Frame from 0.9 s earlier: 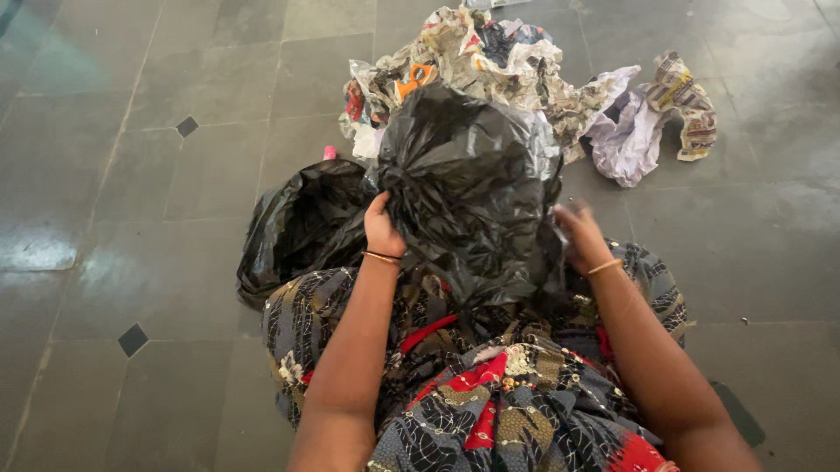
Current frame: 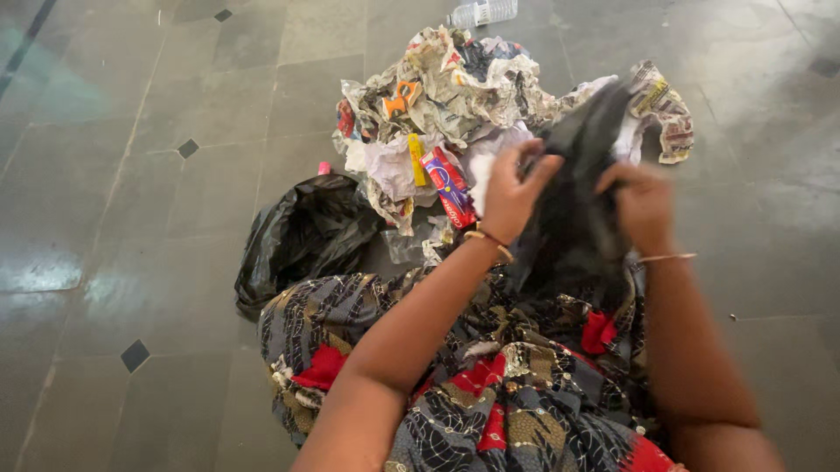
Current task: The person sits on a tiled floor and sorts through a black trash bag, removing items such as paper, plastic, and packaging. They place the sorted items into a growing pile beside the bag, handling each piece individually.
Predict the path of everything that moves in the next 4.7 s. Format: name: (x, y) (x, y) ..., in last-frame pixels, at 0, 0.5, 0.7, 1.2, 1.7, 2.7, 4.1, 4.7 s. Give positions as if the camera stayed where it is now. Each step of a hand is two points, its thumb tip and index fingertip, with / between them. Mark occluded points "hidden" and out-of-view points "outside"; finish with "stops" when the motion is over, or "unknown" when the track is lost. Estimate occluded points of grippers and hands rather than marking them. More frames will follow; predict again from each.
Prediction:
large black trash bag: (575, 197) (582, 194) (651, 167) (640, 170) (618, 183) (675, 160) (647, 154) (619, 166)
crumpled white paper: (482, 178) (482, 178) (482, 178) (482, 178) (482, 178) (482, 178) (482, 178) (437, 162)
left hand: (550, 166)/(539, 154) (502, 131)/(509, 126) (495, 123)/(500, 109) (527, 184)/(533, 177) (520, 185)/(521, 189) (544, 175)/(554, 179) (411, 219)/(414, 216) (380, 223)/(376, 213)
right hand: (629, 196)/(608, 191) (692, 166)/(707, 146) unknown

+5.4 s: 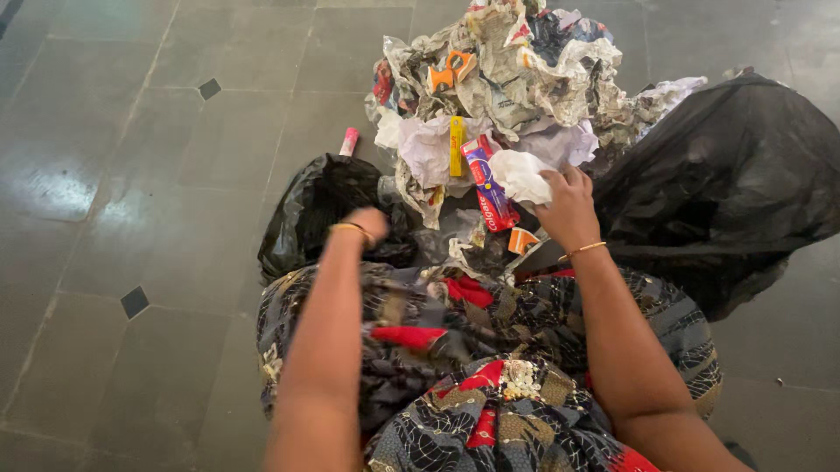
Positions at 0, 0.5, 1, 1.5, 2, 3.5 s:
black trash bag with rolled rim: (325, 214) (314, 210) (305, 195) stops
left hand: (381, 230)/(377, 232) (296, 181)/(276, 165) (353, 230)/(347, 226) (407, 235)/(403, 222) (427, 208)/(418, 205) (501, 221)/(493, 213)
right hand: (534, 204)/(543, 172) (539, 201)/(537, 181) (533, 204)/(538, 173) (532, 219)/(538, 159) (517, 202)/(527, 164) (499, 193)/(517, 203)

